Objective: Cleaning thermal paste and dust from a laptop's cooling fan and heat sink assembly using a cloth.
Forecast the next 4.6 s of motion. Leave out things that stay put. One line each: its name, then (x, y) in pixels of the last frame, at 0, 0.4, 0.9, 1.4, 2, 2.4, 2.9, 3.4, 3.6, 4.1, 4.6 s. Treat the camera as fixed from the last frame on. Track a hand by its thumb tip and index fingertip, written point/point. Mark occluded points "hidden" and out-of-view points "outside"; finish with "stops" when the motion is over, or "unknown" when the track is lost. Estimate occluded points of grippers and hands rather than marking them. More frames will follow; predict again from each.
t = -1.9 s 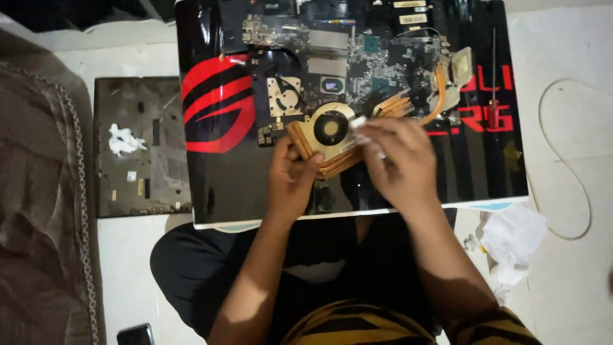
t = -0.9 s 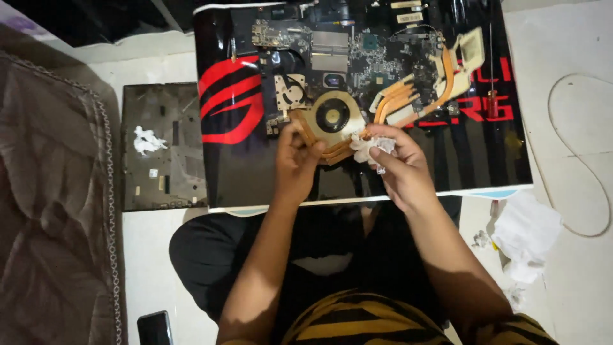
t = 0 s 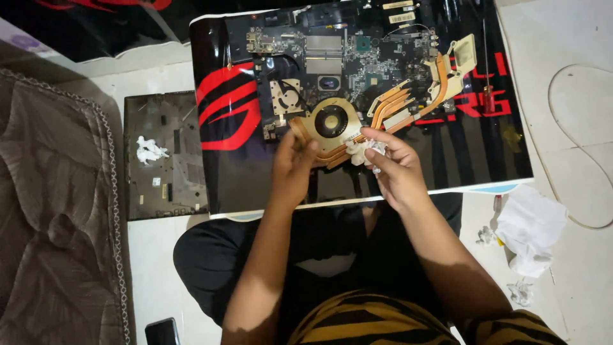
laptop cooling fan and copper heat sink assembly: (354, 128) (347, 125) (344, 128) (342, 124) (345, 124) (344, 125) (344, 124) (338, 119) (346, 116) (339, 123) (341, 127)
small crumpled white cleaning tissue: (365, 152) (375, 159) (355, 125) (341, 122) (346, 119) (341, 127) (348, 120) (346, 124) (348, 125) (336, 131) (335, 134)
right hand: (363, 152)/(364, 128) (372, 156)/(376, 142) (347, 138)/(350, 120) (344, 129)/(337, 123) (352, 129)/(345, 122) (347, 136)/(338, 130) (353, 132)/(346, 124) (349, 146)/(348, 134) (350, 146)/(346, 131) (342, 153)/(335, 138) (341, 158)/(332, 143)

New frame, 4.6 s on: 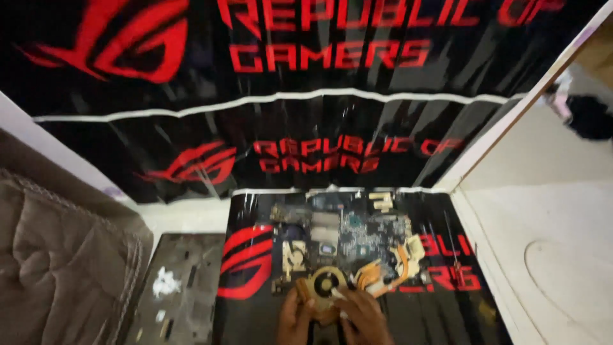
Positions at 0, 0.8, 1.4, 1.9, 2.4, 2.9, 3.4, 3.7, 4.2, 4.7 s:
laptop cooling fan and copper heat sink assembly: (345, 286) (345, 294) (343, 297) (344, 297) (347, 299) (348, 301) (356, 301) (360, 301) (355, 297) (351, 293)
small crumpled white cleaning tissue: (338, 294) (334, 297) (331, 287) (329, 286) (351, 290) (336, 288) (378, 288) (413, 296) (388, 303) (379, 310)
left hand: (310, 304)/(310, 286) (313, 309)/(315, 297) (315, 307)/(318, 298) (317, 308)/(318, 296) (318, 311)/(319, 299) (319, 312)/(321, 298) (315, 308)/(318, 295) (316, 308)/(318, 294) (319, 303)/(318, 287) (310, 307)/(307, 293)
right hand: (343, 319)/(335, 303) (340, 302)/(332, 294) (334, 286)/(327, 285) (331, 287)/(328, 280) (347, 287)/(345, 281) (337, 286)/(335, 285) (383, 289)/(379, 283) (414, 297)/(410, 290) (393, 306)/(385, 295) (387, 320)/(383, 317)

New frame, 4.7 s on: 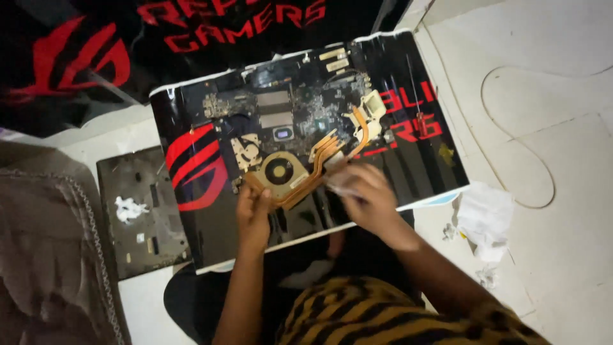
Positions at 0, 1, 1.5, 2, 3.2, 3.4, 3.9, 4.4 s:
laptop cooling fan and copper heat sink assembly: (306, 168) (307, 161) (288, 168) (292, 163) (289, 161) (289, 161) (294, 158) (293, 156)
left hand: (265, 192)/(261, 178) (260, 191)/(255, 173) (241, 180)/(247, 174) (242, 182)/(242, 166) stops

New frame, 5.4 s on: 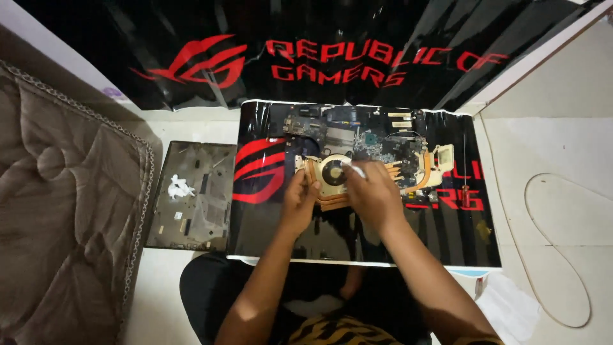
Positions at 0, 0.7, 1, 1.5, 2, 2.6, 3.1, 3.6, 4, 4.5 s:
laptop cooling fan and copper heat sink assembly: (352, 180) (355, 175) (356, 172) (358, 174) (358, 172) (360, 167) (359, 167) (359, 166) (360, 167) (349, 188)
small crumpled white cleaning tissue: (356, 172) (353, 158) (351, 156) (362, 161) (363, 156) (368, 149) (362, 145) (355, 147) (359, 149) (355, 177)
left hand: (316, 184)/(319, 173) (320, 177)/(322, 170) (320, 177)/(323, 171) (321, 180)/(324, 166) (319, 174)/(322, 162) (322, 168)/(323, 156) (322, 169)/(324, 156) (324, 167)/(326, 155) (324, 169)/(326, 157) (313, 187)/(314, 178)
right hand: (349, 172)/(345, 170) (352, 169)/(352, 164) (350, 168)/(352, 168) (364, 167)/(361, 159) (361, 163)/(365, 167) (367, 158)/(364, 155) (363, 160)/(362, 155) (360, 166)/(356, 158) (360, 162)/(359, 157) (360, 183)/(355, 178)

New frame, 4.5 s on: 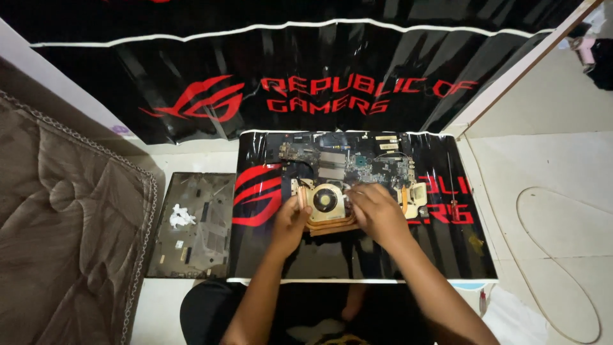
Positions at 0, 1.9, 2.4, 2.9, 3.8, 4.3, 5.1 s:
laptop cooling fan and copper heat sink assembly: (344, 207) (341, 221) stops
small crumpled white cleaning tissue: (348, 195) (366, 214) (365, 207) (346, 210) (304, 228) hidden hidden
left hand: (310, 207)/(310, 200) (326, 322)/(319, 324) unknown
right hand: (353, 200)/(348, 196) (361, 224)/(357, 208) (362, 216)/(357, 203) (345, 216)/(337, 204) (311, 231)/(302, 223) stops

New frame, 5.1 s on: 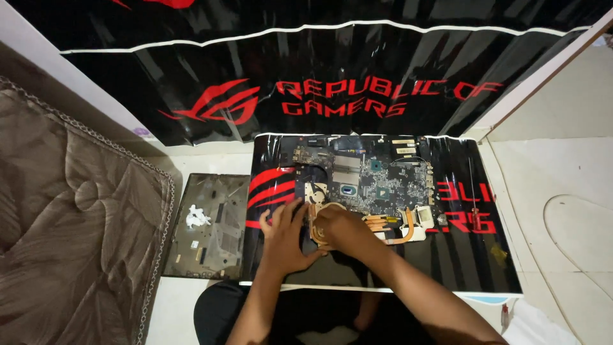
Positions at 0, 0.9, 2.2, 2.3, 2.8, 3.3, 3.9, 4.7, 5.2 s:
small crumpled white cleaning tissue: hidden hidden hidden hidden (367, 207) (345, 213) hidden hidden hidden
right hand: (324, 237)/(319, 225) (327, 231)/(324, 229) (356, 226)/(349, 224) (353, 222)/(346, 221) (364, 213)/(354, 206) (351, 223)/(344, 214) (347, 214)/(341, 209) (338, 216)/(331, 210) (325, 229)/(321, 221)

